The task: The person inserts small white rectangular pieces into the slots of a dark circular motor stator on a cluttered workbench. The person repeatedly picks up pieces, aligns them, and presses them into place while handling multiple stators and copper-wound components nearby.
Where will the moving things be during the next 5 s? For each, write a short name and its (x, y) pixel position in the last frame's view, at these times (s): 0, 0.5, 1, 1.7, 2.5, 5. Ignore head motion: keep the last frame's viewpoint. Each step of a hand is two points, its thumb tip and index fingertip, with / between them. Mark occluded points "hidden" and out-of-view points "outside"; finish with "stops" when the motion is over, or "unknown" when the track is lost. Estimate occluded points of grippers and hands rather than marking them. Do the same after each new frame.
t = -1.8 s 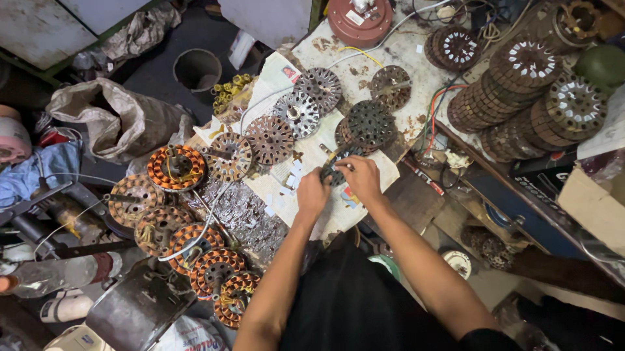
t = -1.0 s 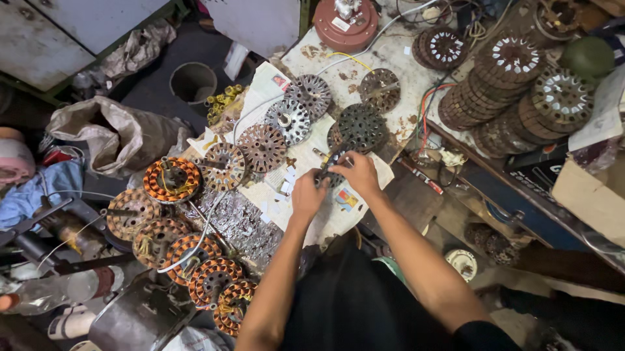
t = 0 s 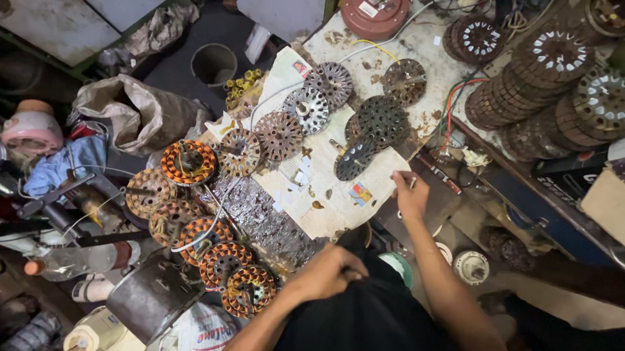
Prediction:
thin metal rod tool: (412, 183) (418, 208) (418, 214) (416, 224) (400, 226) hidden
left hand: (359, 278)/(365, 273) (365, 283)/(368, 275) (350, 272)/(352, 269) (336, 253)/(340, 245) (278, 191)/(266, 187) unknown
right hand: (396, 174)/(396, 176) (407, 189)/(406, 190) (408, 196)/(407, 198) (407, 205)/(406, 206) (390, 216)/(394, 210) (397, 236)/(398, 227)

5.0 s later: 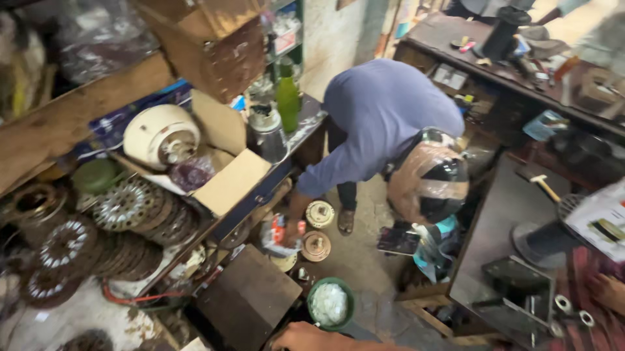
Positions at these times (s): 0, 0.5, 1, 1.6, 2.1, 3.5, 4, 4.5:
thin metal rod tool: hidden hidden (299, 348) (286, 345) outside hidden hidden outside

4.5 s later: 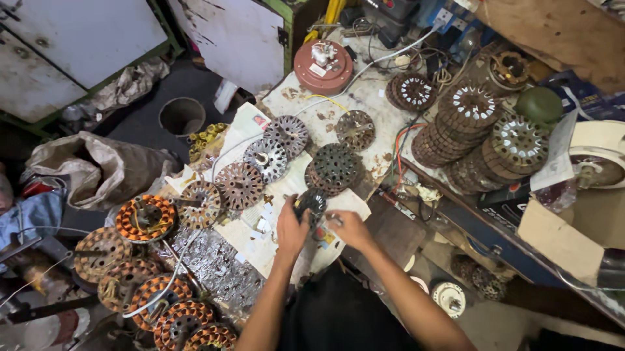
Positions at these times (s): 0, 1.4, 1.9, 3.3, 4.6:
dark slotted motor stator with shaft: (311, 207) (314, 199) (314, 199) (309, 206) (301, 215)
thin metal rod tool: (336, 218) (348, 258) (364, 249) (325, 194) (315, 211)
small white insulation piece: hidden (305, 240) (355, 244) (315, 194) (304, 206)
left hand: (309, 207)/(296, 195) (302, 241)/(299, 226) (355, 247)/(354, 241) (299, 212)/(295, 202) (290, 228)/(286, 217)
right hand: (328, 224)/(326, 214) (344, 260)/(340, 253) (358, 250)/(357, 245) (318, 195)/(320, 191) (307, 208)/(308, 202)

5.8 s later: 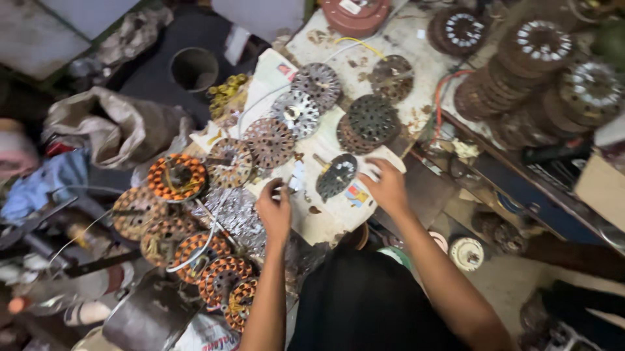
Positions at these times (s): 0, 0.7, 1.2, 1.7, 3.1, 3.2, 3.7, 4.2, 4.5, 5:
thin metal rod tool: (372, 175) (399, 222) (363, 212) (369, 217) (337, 178) (335, 177) (358, 175) (379, 173) (402, 213) (398, 224)
small white insulation piece: hidden hidden (347, 211) (361, 215) (325, 175) (325, 174) (324, 174) hidden hidden hidden
left hand: (286, 189)/(281, 181) (283, 182)/(274, 182) (345, 222)/(342, 204) (357, 219)/(355, 214) (314, 184)/(310, 176) (313, 184)/(310, 176) (314, 185)/(312, 177) (279, 209)/(268, 199) (272, 214)/(257, 204) (265, 222)/(260, 215)
right hand: (360, 175)/(368, 160) (396, 206)/(393, 202) (356, 221)/(353, 207) (367, 218)/(366, 214) (329, 178)/(332, 169) (328, 176)/(331, 168) (329, 179)/(330, 157) (372, 171)/(376, 158) (403, 198)/(398, 190) (396, 206)/(394, 198)

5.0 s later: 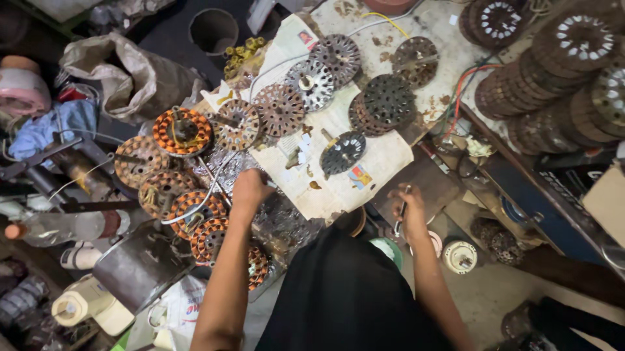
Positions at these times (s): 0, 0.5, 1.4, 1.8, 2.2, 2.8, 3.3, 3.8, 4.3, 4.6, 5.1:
dark slotted motor stator with shaft: (343, 153) (343, 153) (343, 153) (343, 153) (343, 153) (343, 153) (343, 153) (336, 153) (333, 163) (328, 160) (326, 163)
thin metal rod tool: (401, 212) (395, 212) (370, 199) (375, 204) (374, 212) (375, 222) (368, 222) (359, 195) (348, 172) (339, 160) (346, 159)
small white insulation piece: (271, 184) (297, 188) (359, 198) (363, 202) (363, 207) (364, 217) (357, 219) (347, 192) (337, 166) (327, 156) (321, 159)
left hand: (269, 188)/(265, 181) (261, 186)/(260, 182) (355, 202)/(356, 195) (360, 210)/(359, 187) (364, 207)/(358, 200) (362, 212)/(357, 212) (354, 220)/(354, 219) (325, 163)/(317, 155) (322, 165)/(318, 162) (319, 161)/(316, 156) (316, 166)/(313, 162)
right hand: (403, 193)/(401, 185) (393, 196)/(389, 187) (365, 205)/(361, 197) (367, 207)/(367, 199) (368, 213)/(370, 210) (367, 228)/(370, 216) (360, 225)/(363, 218) (347, 199)/(352, 194) (338, 171)/(343, 162) (329, 159)/(332, 151) (326, 165)/(327, 138)

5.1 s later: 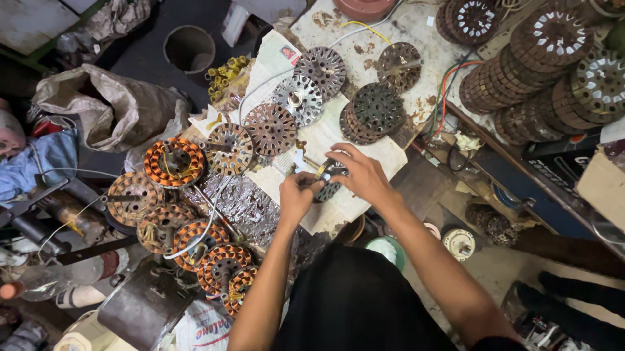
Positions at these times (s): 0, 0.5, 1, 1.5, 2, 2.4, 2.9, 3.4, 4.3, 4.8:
dark slotted motor stator with shaft: (330, 178) (328, 180) (337, 168) (345, 150) (345, 150) (345, 150) (345, 150) (345, 150) (345, 150) (341, 159)
thin metal rod tool: (350, 173) (357, 171) (362, 168) (396, 213) (372, 209) (373, 211) (372, 208) (374, 208) (390, 214) (386, 188)
small white insulation piece: hidden hidden hidden hidden (354, 204) (359, 209) (360, 208) (364, 209) (375, 208) (371, 184)
left hand: (321, 184)/(317, 179) (321, 185)/(310, 173) (306, 183)/(292, 174) (307, 182)/(303, 177) (352, 208)/(346, 194) (352, 207)/(348, 200) (363, 212)/(366, 200) (367, 212)/(363, 205) (376, 210)/(370, 199) (336, 167)/(330, 164)
right hand: (332, 183)/(330, 155) (330, 182)/(324, 155) (346, 170)/(351, 149) (399, 195)/(395, 194) (368, 214)/(365, 205) (368, 214)/(366, 208) (366, 212)/(365, 207) (367, 214)/(367, 208) (381, 214)/(382, 208) (373, 191)/(376, 183)

